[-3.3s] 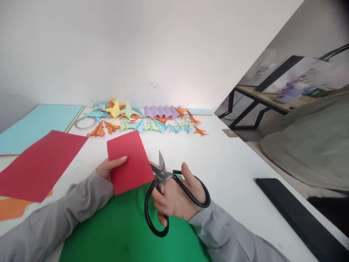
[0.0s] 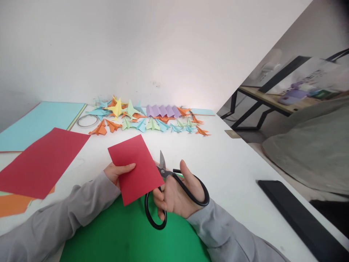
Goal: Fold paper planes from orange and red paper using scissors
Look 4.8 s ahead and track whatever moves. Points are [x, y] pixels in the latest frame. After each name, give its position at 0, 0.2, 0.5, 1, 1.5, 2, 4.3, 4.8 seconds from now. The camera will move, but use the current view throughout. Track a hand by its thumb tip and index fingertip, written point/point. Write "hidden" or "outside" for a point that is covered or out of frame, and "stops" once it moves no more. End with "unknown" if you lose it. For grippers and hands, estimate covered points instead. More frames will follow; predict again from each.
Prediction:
small red paper rectangle: hidden hidden hidden [136, 171] [137, 176] [137, 175] [145, 183] [146, 184]
right hand: [177, 157]/[147, 167] [177, 157]/[147, 169] [180, 155]/[148, 160] [177, 156]/[154, 176] [178, 158]/[154, 176] [180, 157]/[149, 168] [181, 156]/[150, 160] [181, 158]/[151, 163]

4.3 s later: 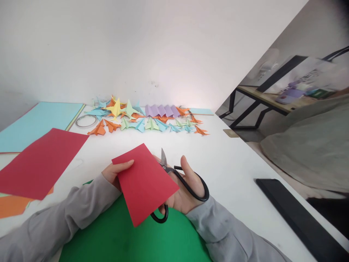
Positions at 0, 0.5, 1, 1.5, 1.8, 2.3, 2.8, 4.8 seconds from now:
small red paper rectangle: [144, 183] [145, 183] [144, 184] [141, 188] [144, 191] [144, 187] [147, 193] hidden
left hand: [137, 160]/[143, 158] [134, 159]/[141, 161] [137, 163]/[140, 164] [136, 166]/[140, 167] [137, 167]/[140, 169] [137, 165]/[140, 166] [140, 169]/[142, 170] unknown
right hand: [180, 155]/[149, 160] [180, 157]/[149, 163] [179, 157]/[149, 164] [177, 157]/[149, 175] [176, 158]/[147, 172] [180, 156]/[149, 163] [178, 155]/[148, 166] [180, 154]/[151, 166]

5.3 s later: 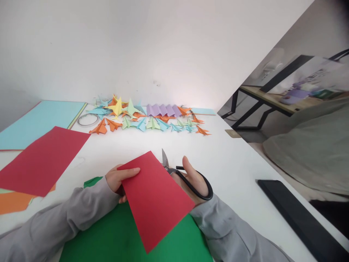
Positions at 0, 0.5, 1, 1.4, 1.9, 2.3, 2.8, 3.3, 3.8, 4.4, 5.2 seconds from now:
small red paper rectangle: [155, 197] [155, 202] [156, 201] [158, 203] [156, 194] [154, 188] [149, 173] [150, 171] [150, 169] [151, 171] [144, 158]
black-handled scissors: [173, 172] [173, 173] [173, 171] [174, 169] [173, 170] [198, 152] [194, 152] [198, 154] stops
right hand: [181, 154]/[152, 164] [182, 153]/[151, 162] [182, 152]/[151, 160] [184, 149]/[151, 157] [184, 150]/[153, 157] [189, 147]/[190, 141] [193, 152]/[196, 148] [162, 168]/[164, 171] [167, 166]/[161, 169] [167, 166]/[162, 170] [171, 174]/[166, 167]

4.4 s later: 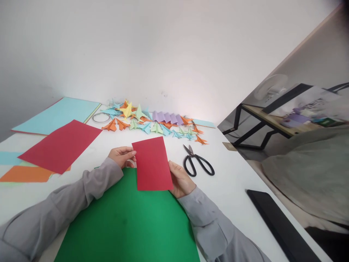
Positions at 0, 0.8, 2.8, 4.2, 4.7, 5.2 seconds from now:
small red paper rectangle: [152, 164] [148, 153] [159, 156] [146, 155] [148, 155] [149, 156]
large red paper sheet: [64, 146] [64, 146] [78, 145] [74, 146] stops
left hand: [139, 153]/[135, 152] [132, 148]/[130, 146] [91, 135]/[90, 130] [139, 162]/[140, 165] [137, 162]/[138, 163] [137, 155]/[137, 159]
right hand: [166, 162]/[162, 165] [169, 167]/[165, 162] [168, 163]/[169, 158] [160, 163]/[155, 162] [161, 161]/[159, 161] [162, 157]/[165, 155]

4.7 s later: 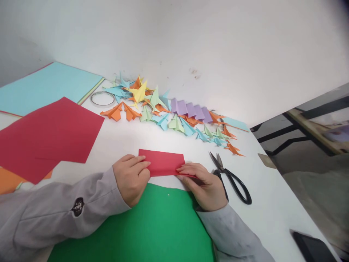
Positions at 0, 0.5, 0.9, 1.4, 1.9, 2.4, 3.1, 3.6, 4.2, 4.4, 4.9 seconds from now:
small red paper rectangle: [162, 163] [164, 167] stops
left hand: [147, 175]/[148, 174] [148, 167]/[147, 170] [162, 195]/[167, 176] [161, 206]/[166, 175] [164, 210]/[166, 174] [166, 214]/[165, 172] [165, 215]/[163, 172] [162, 208]/[164, 173] [159, 209]/[166, 172] [159, 209]/[165, 172] [166, 213]/[164, 171]
right hand: [179, 174]/[178, 174] [183, 169]/[184, 165] [180, 166]/[186, 154] [188, 168]/[195, 156] [187, 169]/[192, 164] [186, 171]/[186, 166] [183, 173]/[185, 165] [187, 174]/[185, 168] [188, 173]/[185, 167] [188, 173]/[185, 167] [180, 179]/[182, 169]

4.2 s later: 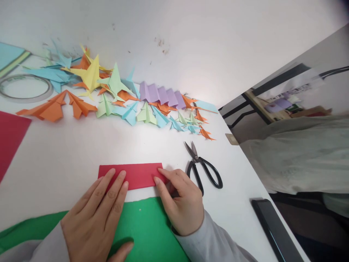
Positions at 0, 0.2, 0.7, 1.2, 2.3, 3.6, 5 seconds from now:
left hand: [129, 231]/[132, 185] [130, 231]/[132, 185] [138, 236]/[132, 183] [138, 236]/[132, 184] [131, 236]/[135, 187] [142, 220]/[139, 177] [103, 224]/[103, 180]
right hand: [160, 178]/[158, 170] [160, 177]/[157, 169] [152, 187]/[154, 173] [151, 187]/[154, 174] [149, 184]/[155, 171] [148, 180]/[153, 171] [147, 195]/[152, 183]

